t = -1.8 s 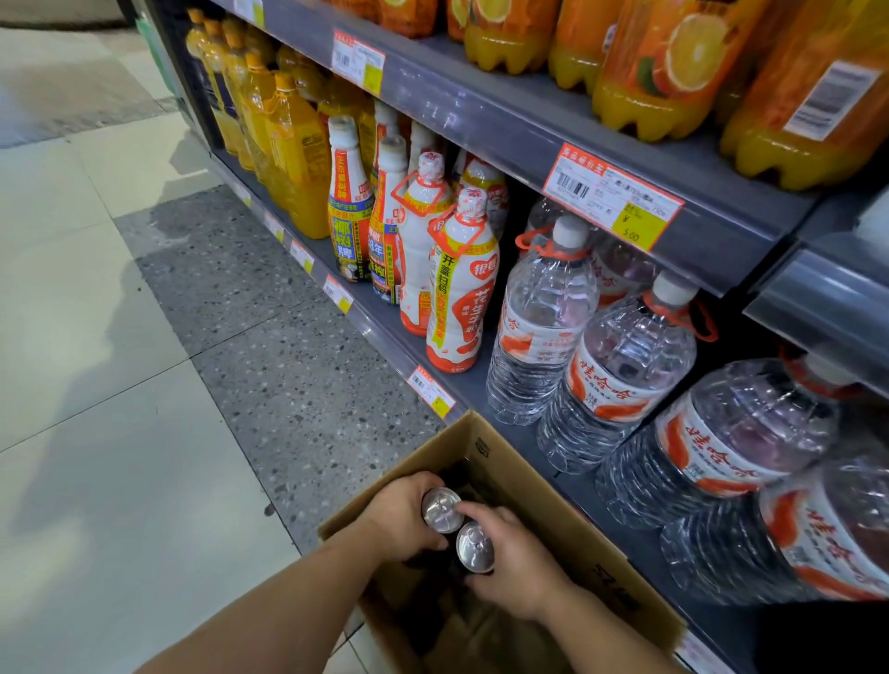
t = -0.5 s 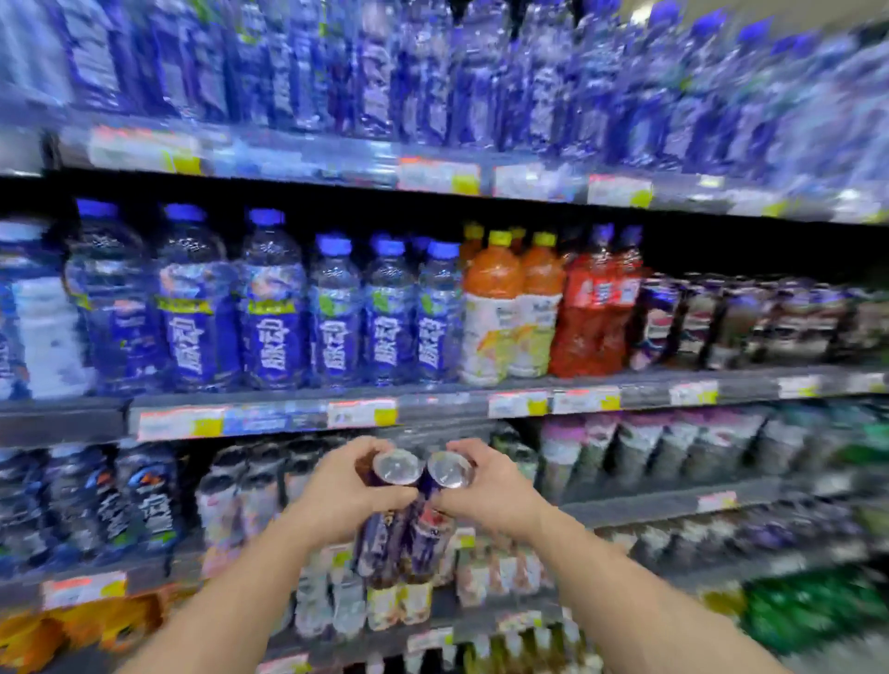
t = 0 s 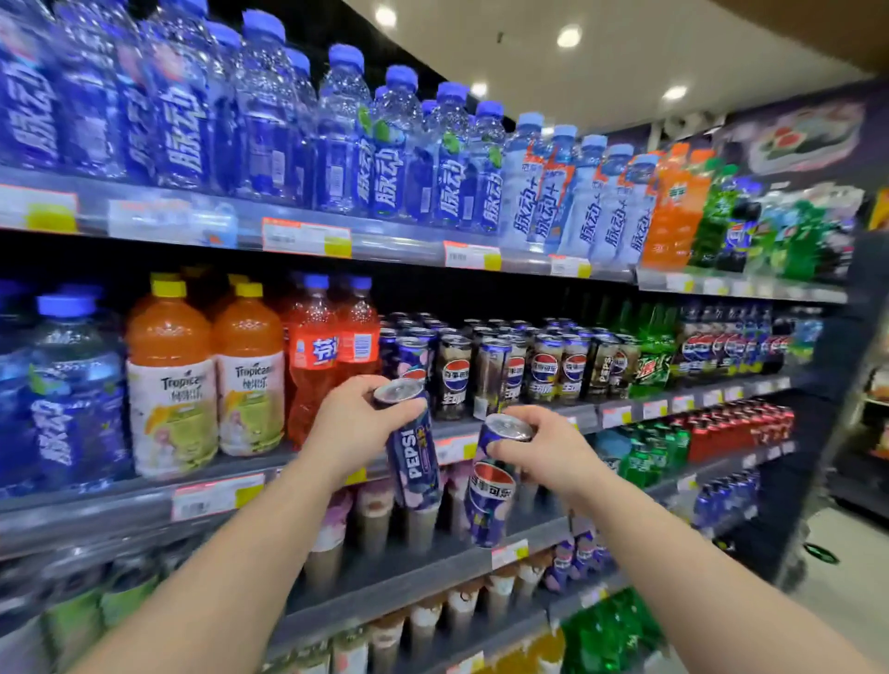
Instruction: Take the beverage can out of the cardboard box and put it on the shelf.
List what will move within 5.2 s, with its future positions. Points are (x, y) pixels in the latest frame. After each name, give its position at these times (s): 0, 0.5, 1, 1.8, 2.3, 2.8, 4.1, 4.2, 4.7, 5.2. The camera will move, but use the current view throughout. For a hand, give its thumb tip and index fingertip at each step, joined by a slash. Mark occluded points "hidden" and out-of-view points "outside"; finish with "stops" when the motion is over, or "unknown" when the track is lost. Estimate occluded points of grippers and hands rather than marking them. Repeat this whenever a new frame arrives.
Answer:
blue and pink peach Pepsi can: (410, 445) (450, 363) (437, 381) (441, 393) (441, 393) (441, 393) (441, 393) (441, 393) (442, 378) (445, 377)
blue and pink peach Pepsi can: (493, 479) (489, 386) (497, 364) (487, 355) (478, 363) (479, 366) (464, 378) (468, 377) (468, 386) (468, 386)
blue and pink peach Pepsi can: hidden (406, 397) (406, 397) (406, 397) (406, 397) (406, 397) (406, 397) (406, 397) (416, 384) (423, 379)
left hand: (421, 409)/(403, 402) (470, 344)/(450, 336) (441, 358)/(424, 328) (485, 354)/(461, 293) (483, 361)/(463, 319) (482, 366)/(464, 323) (467, 381)/(443, 332) (471, 375)/(449, 322) (417, 343)/(400, 338) (400, 359)/(402, 343)
right hand: (486, 445)/(500, 412) (482, 370)/(490, 351) (488, 351)/(482, 333) (473, 325)/(469, 318) (483, 376)/(468, 338) (476, 367)/(460, 322) (481, 358)/(465, 335) (482, 358)/(465, 334) (435, 365)/(415, 327) (427, 367)/(414, 333)

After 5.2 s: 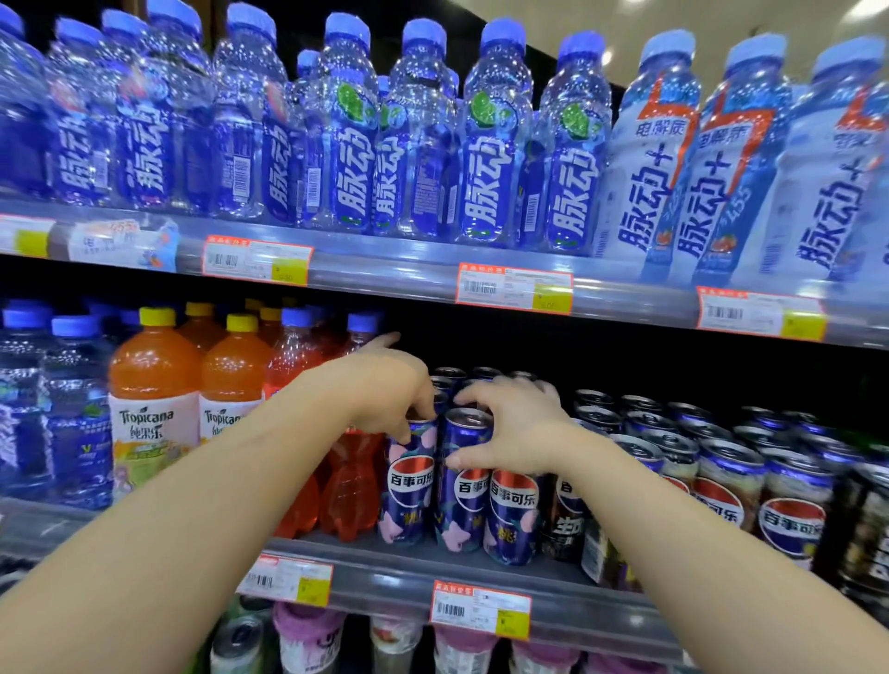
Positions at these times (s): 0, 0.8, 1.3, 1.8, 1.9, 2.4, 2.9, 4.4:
blue and pink peach Pepsi can: (464, 482) (465, 484) (481, 504) stops
blue and pink peach Pepsi can: (513, 507) (519, 488) (525, 506) (525, 506) (525, 506) (525, 506) (525, 506) (529, 495)
blue and pink peach Pepsi can: (408, 479) (417, 449) stops
blue-rimmed lemon Pepsi can: (608, 542) (608, 542) (608, 542) (608, 542) (608, 542) (626, 510) (625, 503) (635, 502)
left hand: (412, 437)/(435, 412) (470, 452)/(484, 414) (507, 466)/(503, 401) (568, 477)/(557, 397) (596, 475)/(580, 397) (624, 499)/(634, 407) (645, 493)/(634, 423) (541, 467)/(538, 414)
right hand: (445, 458)/(456, 401) (523, 456)/(531, 420) (548, 470)/(538, 397) (568, 447)/(567, 408) (610, 389)/(599, 386) (659, 485)/(652, 428) (681, 480)/(664, 430) (638, 452)/(634, 428)

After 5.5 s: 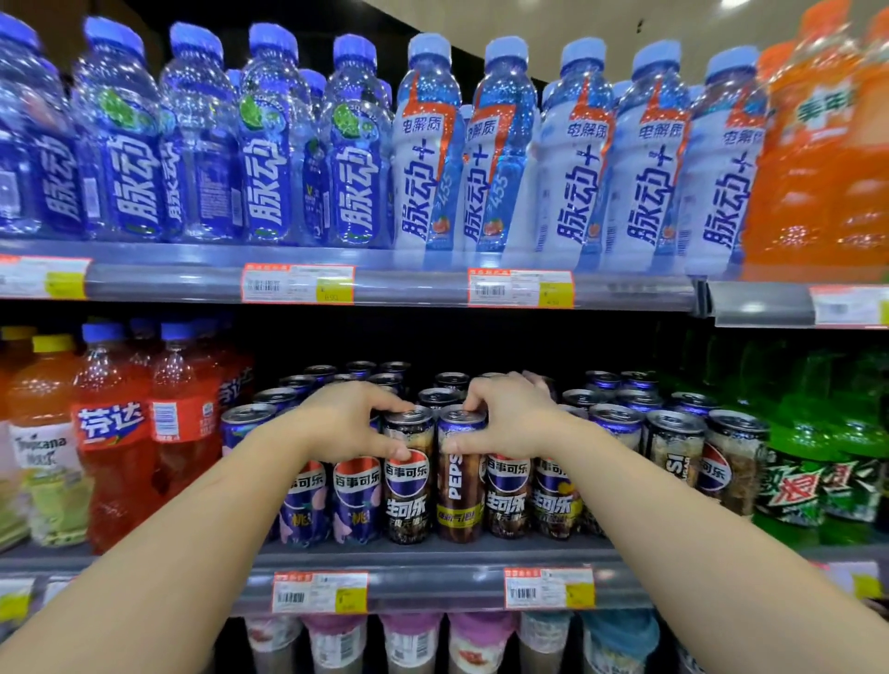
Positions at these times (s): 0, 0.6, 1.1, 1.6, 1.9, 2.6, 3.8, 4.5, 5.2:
black Pepsi can: (407, 477) (404, 476) (401, 475) (417, 449) stops
blue-rimmed lemon Pepsi can: (460, 474) (447, 479) (545, 452) stops
black Pepsi can: (507, 486) (507, 486) (503, 472) (548, 487) stops
blue-rimmed lemon Pepsi can: (556, 492) (556, 492) (556, 492) (561, 472) (559, 469) (569, 477) (600, 495) stops
blue-rimmed lemon Pepsi can: (611, 445) (611, 445) (611, 445) (611, 445) (615, 468) (642, 473) (665, 481) (683, 484) (683, 484)
black Pepsi can: (675, 452) (675, 452) (675, 452) (675, 452) (675, 452) (675, 452) (743, 470) (773, 476) (838, 478)
black Pepsi can: (731, 463) (731, 463) (731, 463) (731, 463) (731, 463) (731, 463) (759, 478) (775, 478) (796, 482)
left hand: (411, 454)/(415, 399) (410, 455)/(413, 400) (415, 452)/(416, 398) (437, 448)/(427, 371) (570, 440)/(550, 384) (606, 444)/(568, 404) (685, 442)/(646, 383) (697, 433)/(678, 405) (627, 397)/(590, 378)
right hand: (441, 443)/(466, 412) (446, 444)/(449, 397) (504, 435)/(503, 407) (544, 428)/(530, 384) (617, 410)/(609, 400) (620, 428)/(603, 393) (710, 447)/(702, 394) (742, 440)/(718, 414) (689, 440)/(670, 392)

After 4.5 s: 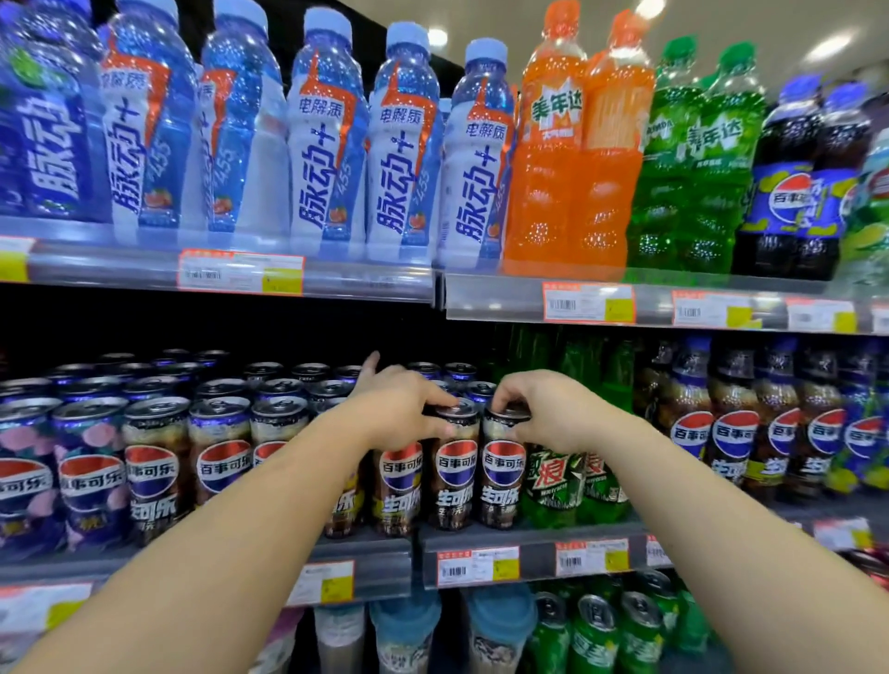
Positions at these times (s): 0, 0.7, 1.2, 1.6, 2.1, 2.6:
blue-rimmed lemon Pepsi can: (343, 500) (343, 500) (336, 470) stops
black Pepsi can: (454, 467) (461, 469) (423, 496) stops
left hand: (461, 423)/(461, 396) (389, 388)/(373, 369) (350, 438)/(345, 396) (358, 428)/(349, 393) (275, 451)/(242, 383) (266, 470)/(252, 383)
right hand: (507, 430)/(492, 404) (448, 431)/(448, 383) (375, 442)/(387, 394) (381, 442)/(386, 390) (372, 440)/(383, 380) (307, 473)/(328, 394)

